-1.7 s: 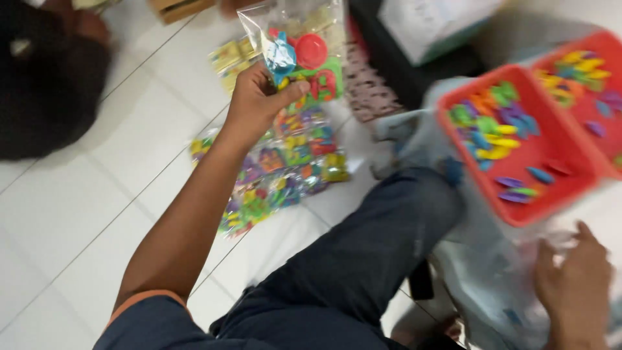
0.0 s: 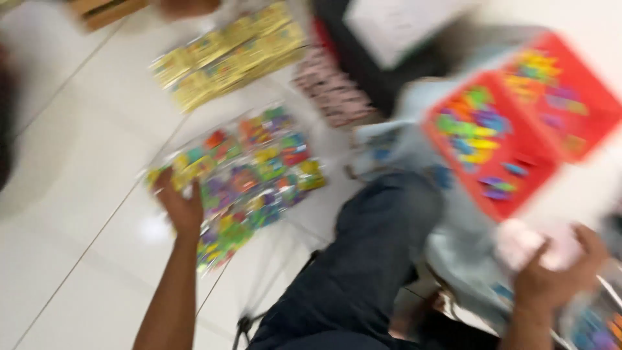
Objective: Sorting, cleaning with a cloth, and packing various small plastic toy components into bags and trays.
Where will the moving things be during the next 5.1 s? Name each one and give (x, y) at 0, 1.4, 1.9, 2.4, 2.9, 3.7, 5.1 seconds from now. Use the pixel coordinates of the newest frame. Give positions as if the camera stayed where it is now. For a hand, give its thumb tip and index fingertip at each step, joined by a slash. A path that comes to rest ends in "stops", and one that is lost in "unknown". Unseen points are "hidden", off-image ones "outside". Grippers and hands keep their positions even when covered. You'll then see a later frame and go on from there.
right hand: (548, 247)/(577, 236) outside outside outside outside outside outside

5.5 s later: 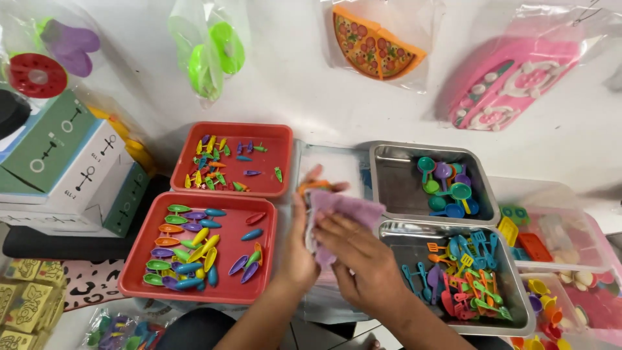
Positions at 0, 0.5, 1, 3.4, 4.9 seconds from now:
orange toy stove with green burners: (314, 190) (317, 211) (306, 190) hidden (339, 221)
purple cleaning cloth: (342, 220) (348, 212) (330, 232) (368, 218) (388, 220)
left hand: (292, 196)/(318, 166) (306, 211)/(332, 180) (277, 196)/(306, 168) unknown
right hand: (336, 257)/(317, 231) (345, 252)/(327, 214) (327, 265)/(308, 235) (357, 259)/(348, 224) (373, 226)/(375, 213)

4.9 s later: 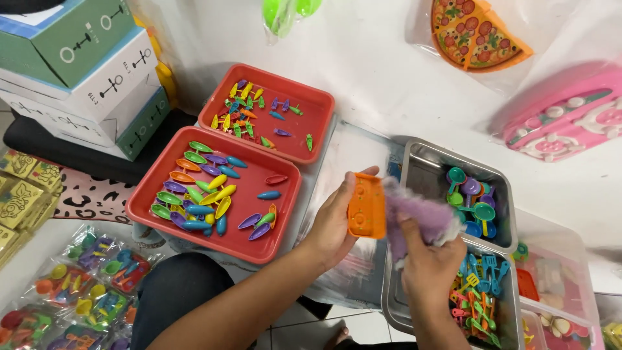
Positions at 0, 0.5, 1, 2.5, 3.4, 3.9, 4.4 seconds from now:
orange toy stove with green burners: (367, 205) (369, 195) (368, 201) (370, 217) (362, 194) stops
purple cleaning cloth: (420, 219) (371, 237) (378, 229) (385, 227) (369, 236) (367, 243) (366, 232)
left hand: (350, 178)/(379, 170) (348, 179)/(381, 169) (351, 180)/(383, 167) (369, 195)/(392, 177) (343, 175)/(374, 160) (344, 176)/(370, 161) (342, 180)/(370, 163)
right hand: (400, 220)/(408, 208) (371, 252)/(360, 222) (389, 250)/(376, 210) (381, 235)/(374, 206) (378, 252)/(364, 221) (370, 260)/(356, 226) (378, 261)/(362, 219)

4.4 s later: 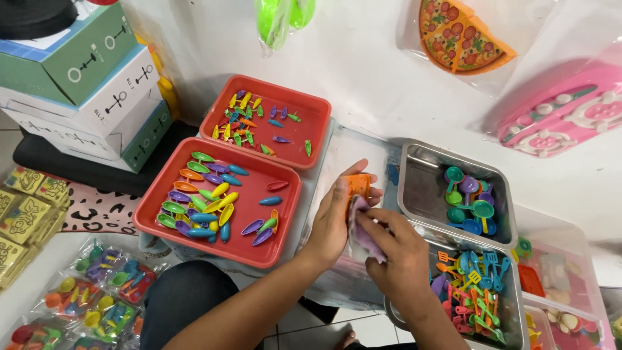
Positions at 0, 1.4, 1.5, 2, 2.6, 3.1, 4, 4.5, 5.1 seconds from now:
orange toy stove with green burners: (357, 191) (363, 205) (372, 193) (348, 193) (356, 182) (357, 181) (347, 180) hidden hidden
purple cleaning cloth: (364, 231) (385, 245) (394, 247) (402, 234) (371, 208) (372, 212) (363, 219) (427, 215) (398, 188)
left hand: (338, 181)/(366, 164) (363, 185)/(365, 164) (354, 186)/(357, 159) (343, 181)/(350, 152) (334, 175)/(368, 160) (330, 171)/(361, 153) (341, 170)/(358, 150) (373, 197)/(368, 169) (402, 187)/(395, 182)
right hand: (377, 259)/(359, 219) (358, 240)/(368, 222) (382, 230)/(385, 219) (411, 221)/(410, 210) (366, 253)/(358, 202) (373, 258)/(358, 208) (372, 268)/(350, 231) (441, 203)/(436, 210) (441, 234)/(451, 206)

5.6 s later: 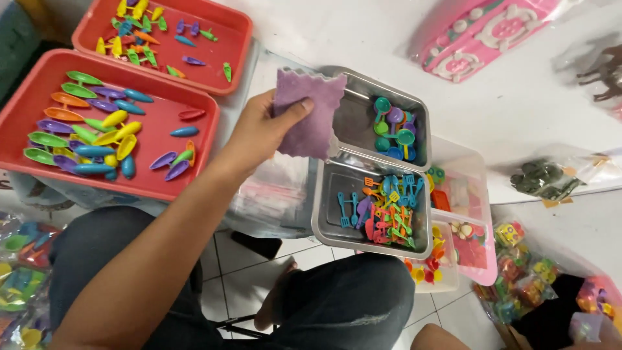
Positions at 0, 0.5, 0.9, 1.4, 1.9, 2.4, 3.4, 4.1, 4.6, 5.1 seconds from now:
purple cleaning cloth: (308, 113) (304, 100) (300, 100) (306, 109) (297, 95) (304, 82) (308, 150) (325, 147) (298, 150) (301, 156)
small yellow toy pot: hidden hidden hidden hidden hidden (411, 126) (337, 135) (356, 134) (329, 133) (318, 150)
left hand: (315, 104)/(309, 110) (303, 96)/(301, 90) (292, 96)/(297, 88) (297, 108)/(302, 98) (279, 86)/(284, 76) (293, 99)/(307, 89) (299, 130)/(324, 142) (310, 125)/(320, 156) (290, 153)/(305, 158) (286, 143)/(301, 156)
right hand: (383, 205)/(389, 192) (512, 251)/(521, 243) (484, 248)/(489, 246) (419, 229)/(421, 231) (450, 250)/(454, 245) (432, 139)/(430, 106) (320, 156)/(340, 130) (336, 148)/(360, 122) (311, 157)/(326, 116) (304, 167)/(316, 138)

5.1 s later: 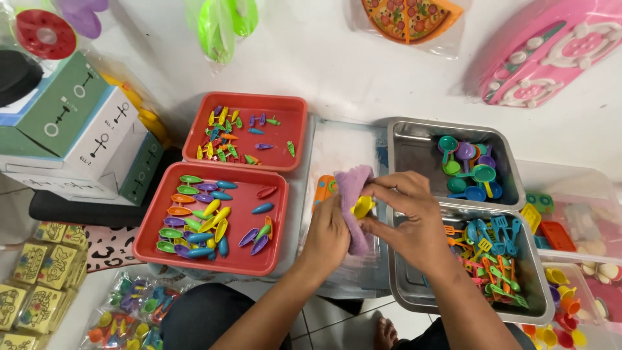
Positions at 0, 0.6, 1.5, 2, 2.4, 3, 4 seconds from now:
purple cleaning cloth: (354, 207) (356, 201) (307, 162) (306, 166) (313, 167) (309, 168) (315, 169)
small yellow toy frying pan: (486, 181) (486, 181) (486, 181) (486, 181) (486, 181) (486, 181) (493, 152)
left hand: (337, 198)/(354, 206) (350, 198)/(355, 191) (305, 158)/(308, 156) (306, 158)/(303, 157) (317, 160)/(317, 161) (320, 161)/(322, 164) (320, 162)/(324, 167)
right hand: (356, 220)/(361, 192) (360, 220)/(361, 184) (363, 216)/(357, 194) (446, 174)/(443, 150) (472, 159)/(464, 159) (472, 155)/(467, 141) (490, 140)/(486, 133)

